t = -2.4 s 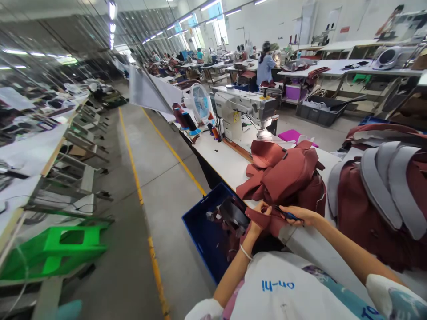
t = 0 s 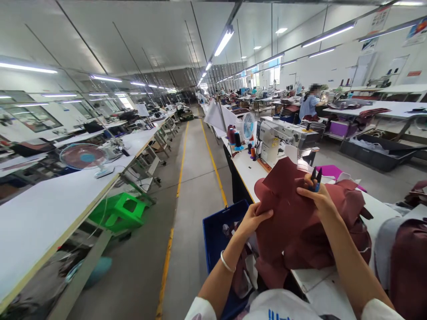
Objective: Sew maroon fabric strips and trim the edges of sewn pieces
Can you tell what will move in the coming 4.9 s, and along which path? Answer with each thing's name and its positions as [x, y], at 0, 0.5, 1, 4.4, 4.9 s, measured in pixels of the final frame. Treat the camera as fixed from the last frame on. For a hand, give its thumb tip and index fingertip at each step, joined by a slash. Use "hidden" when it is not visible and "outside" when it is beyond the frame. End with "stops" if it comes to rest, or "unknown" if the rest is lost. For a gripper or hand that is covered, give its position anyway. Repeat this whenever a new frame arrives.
blue-handled thread snips: [316, 180] [300, 198] [293, 195] hidden [332, 230]
maroon sewn fabric piece: [282, 209] [275, 211] [278, 217] hidden [326, 196]
left hand: [273, 212]/[271, 210] [268, 198]/[265, 195] [267, 199]/[267, 200] [306, 244]/[301, 248] [309, 242]/[300, 244]
right hand: [296, 187]/[312, 187] [292, 201]/[296, 197] [286, 200]/[291, 193] unknown

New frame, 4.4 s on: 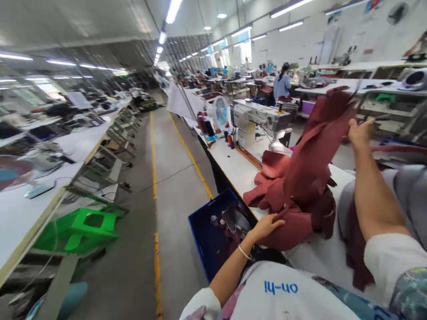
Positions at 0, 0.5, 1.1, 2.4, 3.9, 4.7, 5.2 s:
blue-handled thread snips: hidden [307, 208] [301, 210] [286, 209] [249, 210] [273, 205] [265, 180]
maroon fabric piece with grey backing: [287, 229] [289, 236] [289, 237] [273, 230] [251, 191] [252, 213] [253, 206]
left hand: [286, 226]/[281, 230] [288, 224]/[280, 226] [289, 227]/[282, 229] [265, 219]/[268, 212] [243, 196]/[243, 193] [237, 190]/[244, 192] [239, 190]/[247, 191]

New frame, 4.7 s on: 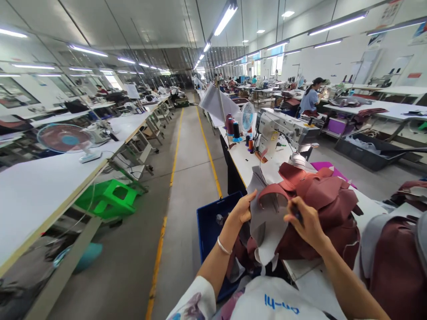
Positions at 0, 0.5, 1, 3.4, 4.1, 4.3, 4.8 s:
blue-handled thread snips: [297, 213] [287, 188] [291, 194] [337, 251] [323, 241] [312, 237] [304, 230]
maroon fabric piece with grey backing: [269, 218] [269, 212] [272, 214] [319, 192] stops
left hand: [257, 193]/[264, 195] [260, 193]/[266, 195] [261, 194]/[267, 196] [309, 246]/[312, 240] [300, 231]/[299, 234] [295, 224]/[295, 230] [291, 225]/[296, 230]
right hand: [283, 215]/[288, 211] [284, 194]/[281, 185] [288, 198]/[288, 195] [329, 234]/[332, 254] [320, 238]/[321, 250] [309, 238]/[312, 243] [305, 234]/[312, 239]

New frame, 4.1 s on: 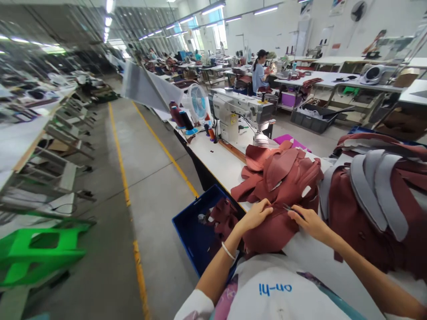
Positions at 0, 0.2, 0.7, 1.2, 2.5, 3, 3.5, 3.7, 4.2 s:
blue-handled thread snips: [292, 211] [284, 210] [275, 207] [296, 195] [262, 192] [280, 188] [310, 173] [319, 168] [285, 199]
maroon fabric piece with grey backing: [270, 231] [265, 231] [264, 232] [264, 217] [251, 192] [257, 184] [283, 173] [291, 170] [291, 170]
left hand: [273, 209]/[273, 211] [267, 205]/[269, 210] [263, 208]/[269, 211] [266, 212]/[261, 195] [244, 189]/[248, 188] [242, 187]/[248, 179] [278, 214]/[277, 211] [278, 210]/[276, 201] [277, 215]/[276, 197]
right hand: [290, 210]/[292, 217] [281, 212]/[285, 214] [277, 211]/[284, 212] [278, 198]/[291, 204] [262, 196]/[266, 191] [264, 192]/[272, 193] unknown

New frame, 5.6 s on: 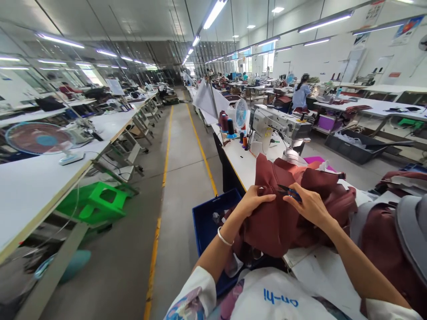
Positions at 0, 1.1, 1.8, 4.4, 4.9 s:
blue-handled thread snips: [291, 192] [294, 186] [290, 192] [414, 163] [353, 201]
maroon fabric piece with grey backing: [272, 213] [276, 214] [274, 179] [339, 162] [315, 195]
left hand: [278, 198]/[275, 194] [278, 207]/[279, 202] [279, 218]/[269, 193] [305, 155]/[305, 149] [292, 199]/[289, 204]
right hand: [285, 199]/[289, 195] [293, 190]/[293, 190] [274, 191]/[281, 193] [385, 162]/[396, 165] [344, 194]/[344, 198]

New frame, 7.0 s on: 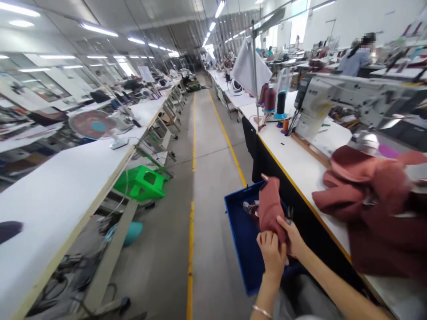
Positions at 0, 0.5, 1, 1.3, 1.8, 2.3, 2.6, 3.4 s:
blue-handled thread snips: [290, 216] hidden outside outside outside outside outside outside
maroon sewn fabric piece: hidden [323, 225] outside outside outside outside outside outside
left hand: [278, 243]/[279, 238] [381, 213]/[367, 191] outside outside outside outside outside outside

